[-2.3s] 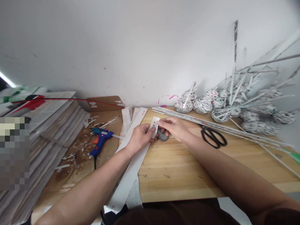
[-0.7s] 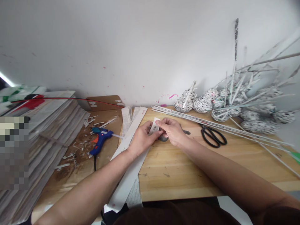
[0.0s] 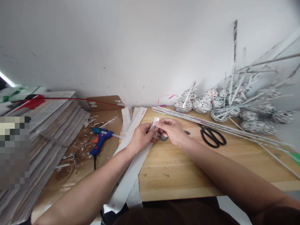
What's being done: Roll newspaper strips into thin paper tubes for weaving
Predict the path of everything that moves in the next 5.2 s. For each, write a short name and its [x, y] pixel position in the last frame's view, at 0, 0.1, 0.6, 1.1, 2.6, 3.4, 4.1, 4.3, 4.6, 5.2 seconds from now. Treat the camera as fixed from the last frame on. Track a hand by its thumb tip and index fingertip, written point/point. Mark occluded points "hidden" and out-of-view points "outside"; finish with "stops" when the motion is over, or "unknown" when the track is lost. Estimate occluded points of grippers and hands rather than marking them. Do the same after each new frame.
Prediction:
white newspaper strip / thin paper tube: [134, 167] [134, 168] [148, 171] [157, 178] [152, 186] [154, 189] [153, 189] [153, 192] [153, 190] [149, 188]
left hand: [160, 128]/[159, 131] [162, 130]/[160, 133] [159, 126]/[161, 138] [166, 134]/[163, 134] [160, 141]/[156, 143] [165, 141]/[162, 142] [165, 143]/[163, 143] [165, 146]/[160, 146] [167, 149]/[162, 150] [160, 147]/[157, 150]
right hand: [155, 123]/[158, 127] [155, 123]/[159, 127] [166, 124]/[165, 128] [170, 135]/[168, 136] [151, 136]/[155, 137] [155, 137]/[151, 137] [161, 119]/[156, 128] [155, 132]/[159, 129] [159, 129]/[157, 126] [156, 126]/[158, 127]

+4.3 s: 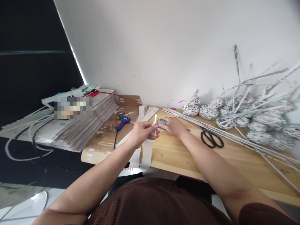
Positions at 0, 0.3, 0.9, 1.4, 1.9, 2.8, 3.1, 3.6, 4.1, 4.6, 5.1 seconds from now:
right hand: [160, 124]/[164, 124] [164, 124]/[163, 122] [159, 115]/[161, 118] [158, 117]/[158, 120] [154, 118]/[157, 120] [152, 122]/[155, 125] [153, 122]/[156, 127] [153, 124]/[155, 126] [152, 124]/[158, 125] [153, 122]/[157, 124] [153, 121]/[159, 123]

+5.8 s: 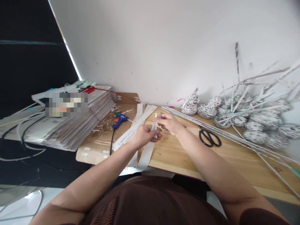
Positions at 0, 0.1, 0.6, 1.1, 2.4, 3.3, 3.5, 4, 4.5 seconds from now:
white newspaper strip / thin paper tube: [148, 150] [148, 150] [148, 151] [147, 151] [150, 147] [156, 143] [158, 141] stops
left hand: [162, 130]/[161, 131] [161, 130]/[161, 131] [162, 127]/[162, 133] [160, 128]/[162, 133] [162, 129]/[163, 133] [165, 133]/[166, 138] stops
right hand: [152, 119]/[154, 121] [153, 118]/[155, 121] [152, 120]/[156, 123] [152, 120]/[155, 123] [154, 123]/[153, 126] [156, 123]/[156, 126] [157, 120]/[154, 125] [157, 125]/[154, 129] [156, 124]/[153, 129]

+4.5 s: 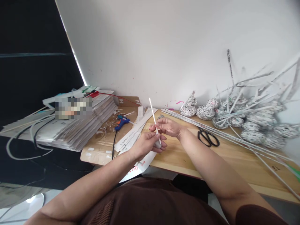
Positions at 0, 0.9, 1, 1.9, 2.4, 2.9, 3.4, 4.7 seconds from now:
white newspaper strip / thin paper tube: [158, 140] [159, 138] [160, 138] [160, 134] [161, 133] [159, 131] [159, 132] [157, 128]
right hand: [155, 125]/[153, 130] [156, 124]/[155, 127] [156, 122]/[156, 125] [157, 125]/[156, 129] [157, 125]/[158, 127] [161, 111]/[157, 120] [161, 119]/[165, 124] [155, 128]/[154, 132]

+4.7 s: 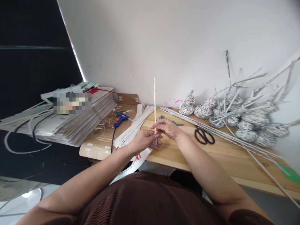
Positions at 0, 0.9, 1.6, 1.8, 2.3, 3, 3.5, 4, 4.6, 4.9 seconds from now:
white newspaper strip / thin paper tube: [156, 125] [158, 126] [159, 124] [158, 123] [160, 121] [161, 120] [159, 117] [161, 117] [158, 115] [157, 114]
left hand: [162, 135]/[162, 138] [163, 138]/[163, 142] [163, 139]/[164, 144] [164, 139]/[163, 143] [163, 140]/[163, 145] [162, 142]/[163, 146] [162, 142]/[163, 145] [162, 142]/[163, 147] [162, 140]/[162, 145] [162, 140]/[162, 144]
right hand: [154, 125]/[152, 129] [157, 120]/[159, 125] [158, 121]/[160, 125] [157, 122]/[157, 126] [159, 119]/[161, 124] [159, 119]/[161, 123] [157, 123]/[157, 125] [159, 117]/[161, 123] [161, 119]/[164, 125] [163, 117]/[166, 116]

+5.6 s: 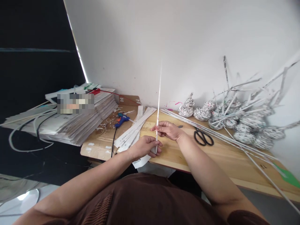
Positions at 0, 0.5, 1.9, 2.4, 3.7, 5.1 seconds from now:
white newspaper strip / thin paper tube: [158, 115] [158, 115] [163, 108] [161, 111] [146, 103] [136, 94]
left hand: [162, 142]/[162, 146] [161, 142]/[161, 146] [162, 144]/[162, 148] [162, 145]/[162, 148] [156, 131]/[157, 135] [149, 127]/[152, 132]
right hand: [156, 127]/[152, 131] [156, 127]/[153, 129] [158, 126]/[158, 127] [157, 125]/[155, 128] [157, 126]/[156, 128] [164, 174]/[164, 185]

